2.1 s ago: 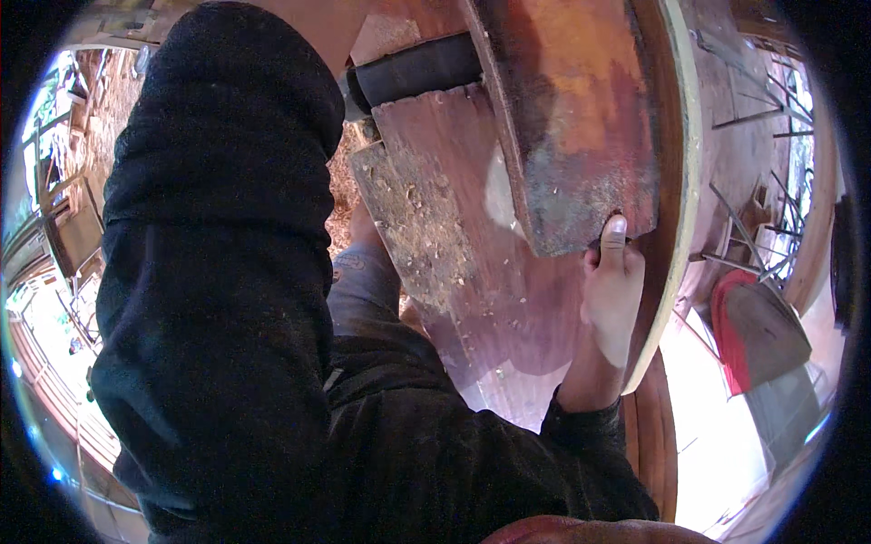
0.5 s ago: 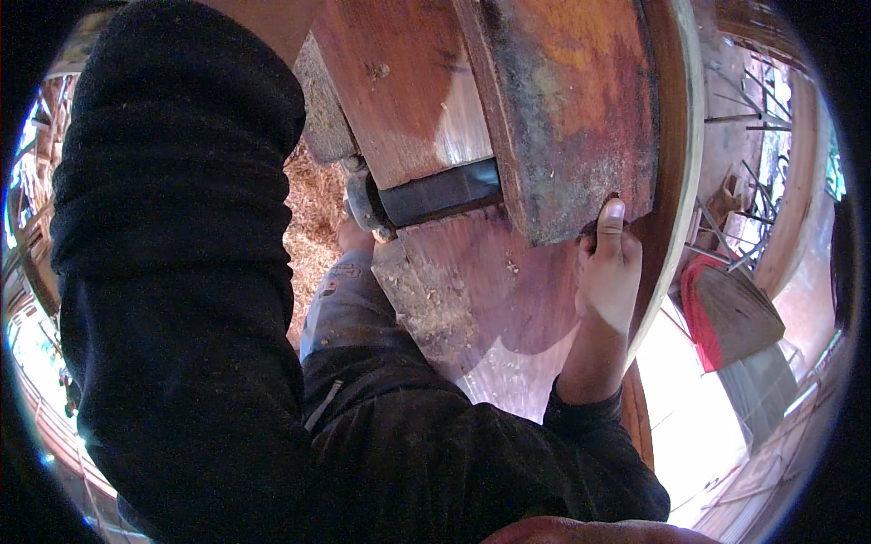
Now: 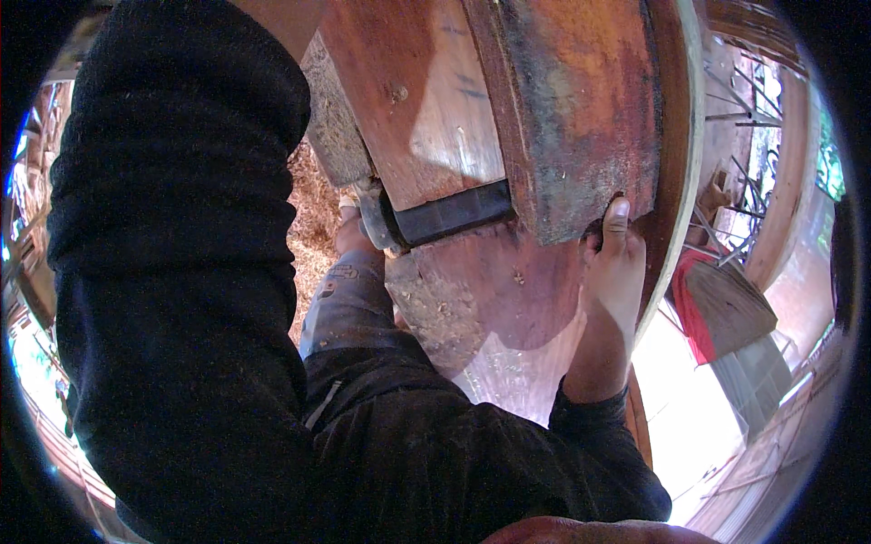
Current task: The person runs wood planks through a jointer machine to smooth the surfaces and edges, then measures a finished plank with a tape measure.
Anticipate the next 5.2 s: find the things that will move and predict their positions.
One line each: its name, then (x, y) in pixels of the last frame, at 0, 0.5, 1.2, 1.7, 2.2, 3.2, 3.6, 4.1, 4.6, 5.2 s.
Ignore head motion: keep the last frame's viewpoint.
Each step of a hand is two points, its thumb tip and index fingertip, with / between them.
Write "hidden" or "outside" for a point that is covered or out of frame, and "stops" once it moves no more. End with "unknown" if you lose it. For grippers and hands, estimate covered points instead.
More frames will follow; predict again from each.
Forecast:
thick wood plank with weathered orange face: (569, 75) (564, 68) outside outside outside (395, 273) (459, 328) (459, 363) (495, 378) (550, 372)
right hand: (623, 188)/(592, 234) (614, 183)/(593, 226) (187, 201)/(236, 214) (398, 344)/(421, 340) (295, 157)/(405, 106) (454, 387)/(449, 328) (468, 433)/(472, 390) (471, 443)/(483, 417) (502, 438)/(499, 416) (555, 409)/(548, 398)

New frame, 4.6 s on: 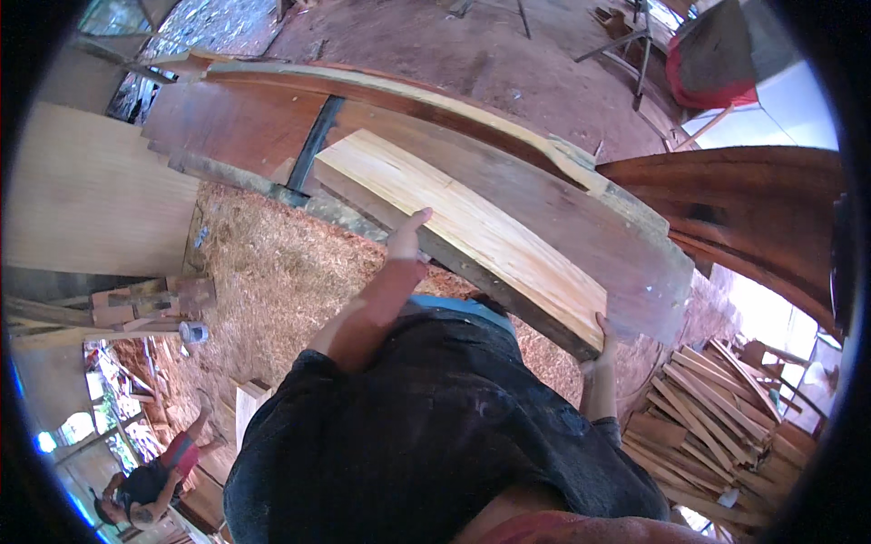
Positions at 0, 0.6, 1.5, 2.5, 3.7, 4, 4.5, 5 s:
thick wood plank with weathered orange face: (463, 234) (487, 182) (487, 159) (464, 133) (361, 91) (334, 89) (276, 72) (261, 82)
left hand: (426, 205)/(427, 205) (430, 155)/(430, 156) (429, 121)/(419, 134) (423, 108)/(420, 119) (302, 72)/(305, 81) (275, 66)/(284, 75) (223, 70)/(224, 71) (200, 69)/(206, 71)
right hand: (600, 310)/(585, 301) (617, 231)/(605, 236) (619, 200)/(597, 206) (588, 213)/(597, 172) (446, 133)/(458, 89) (407, 119)/(418, 77) (316, 94)/(326, 63) (293, 73)/(298, 66)

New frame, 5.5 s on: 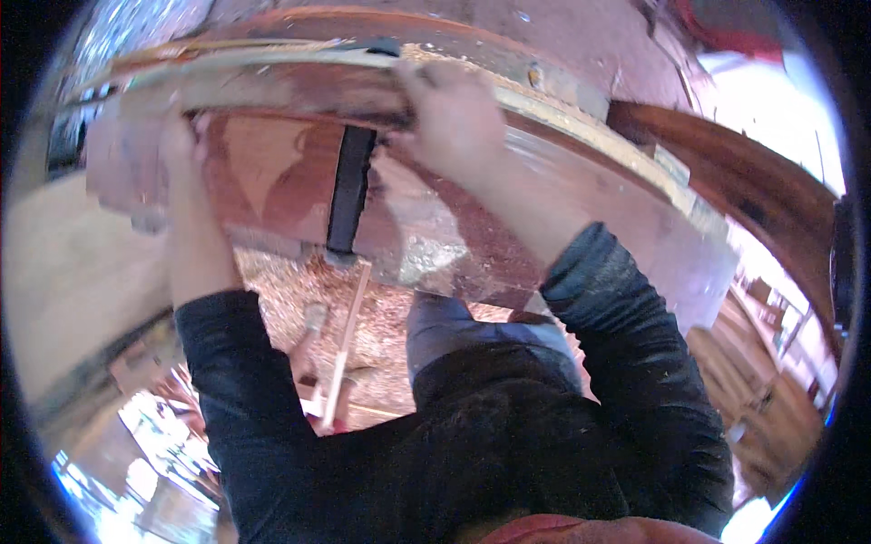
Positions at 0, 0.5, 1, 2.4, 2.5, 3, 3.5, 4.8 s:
thick wood plank with weathered orange face: (279, 90) (515, 139) (595, 161) (486, 122) (468, 126) (409, 114) (359, 94) (259, 82)
left hand: (168, 97)/(178, 92) (397, 93)/(406, 116) (590, 151)/(534, 144) (341, 90)/(344, 97) (326, 94)/(332, 99) (258, 82)/(271, 81) (207, 81)/(217, 84) (140, 86)/(150, 94)
right hand: (392, 130)/(392, 67) (629, 209)/(649, 158) (693, 242)/(713, 210) (593, 191)/(613, 138) (584, 188)/(602, 131) (523, 156)/(540, 92) (456, 134)/(466, 63) (296, 103)/(300, 39)

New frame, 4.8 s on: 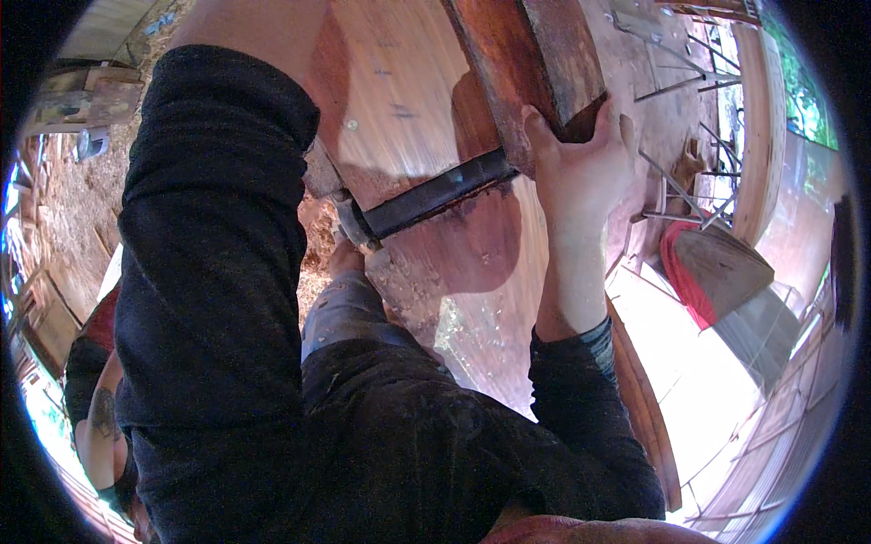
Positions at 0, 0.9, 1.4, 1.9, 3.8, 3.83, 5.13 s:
thick wood plank with weathered orange face: (524, 34) outside (412, 281) (443, 374) (429, 470) (426, 456) (475, 291)
right hand: (530, 108)/(607, 95) (496, 121)/(570, 93) (475, 382)/(466, 345) (496, 399)/(458, 376) (475, 451)/(435, 428) (474, 443)/(435, 422) (457, 380)/(435, 364)

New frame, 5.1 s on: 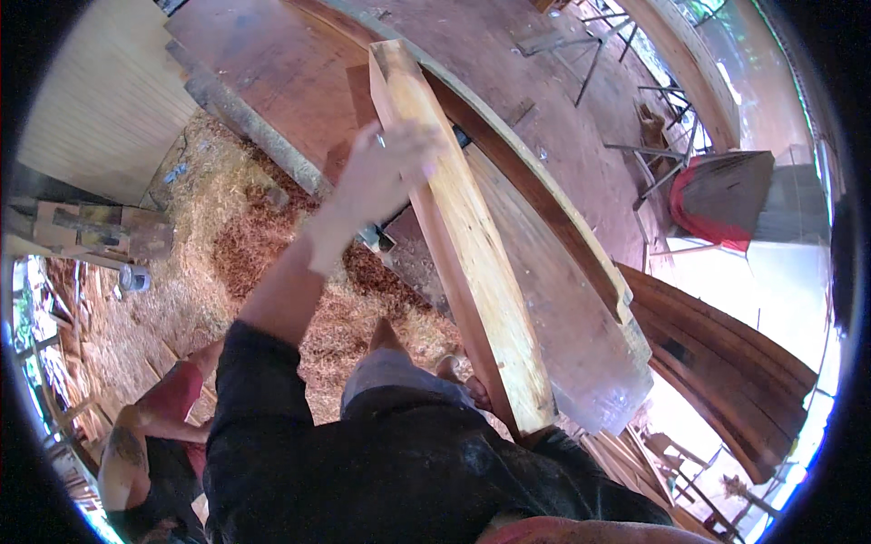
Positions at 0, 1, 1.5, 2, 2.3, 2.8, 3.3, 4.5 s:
thick wood plank with weathered orange face: (463, 238) (466, 294) (505, 342) (567, 377) (582, 350) (589, 295) (587, 284) (565, 243)
left hand: (431, 167)/(439, 139) (407, 240)/(424, 234) (432, 266)/(457, 253) (535, 317)/(535, 323) (551, 291)/(534, 282) (553, 247)/(539, 245) (539, 230)/(524, 221) (530, 198)/(511, 180)
right hand: (508, 361)/(484, 360) (546, 356)/(548, 320) (558, 458)/(582, 419) (586, 477)/(610, 454) (616, 421)/(629, 402) (620, 367)/(634, 340) (621, 358)/(636, 327) (611, 333)/(628, 301)

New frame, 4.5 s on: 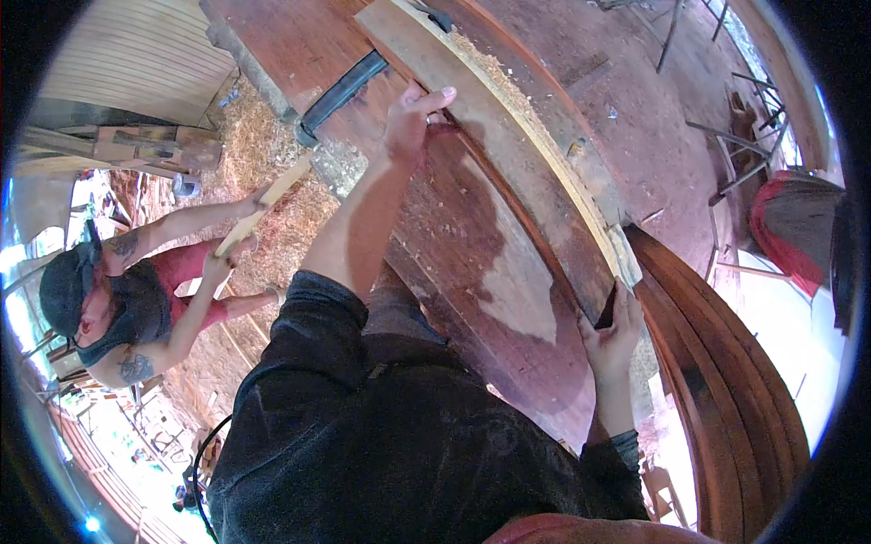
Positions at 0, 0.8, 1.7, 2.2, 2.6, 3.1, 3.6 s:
thick wood plank with weathered orange face: (510, 156) (493, 133) (449, 90) (434, 84) (424, 84) (400, 69) (378, 41)
left hand: (448, 90)/(445, 77) (424, 61)/(419, 59) (384, 32)/(377, 36) (353, 15)/(361, 20) (338, 9)/(347, 11) outside outside
right hand: (585, 315)/(619, 274) (571, 288)/(606, 242) (538, 238)/(577, 191) (513, 214)/(549, 159) (495, 196)/(529, 146) (475, 135)/(496, 110) (439, 98)/(457, 83)

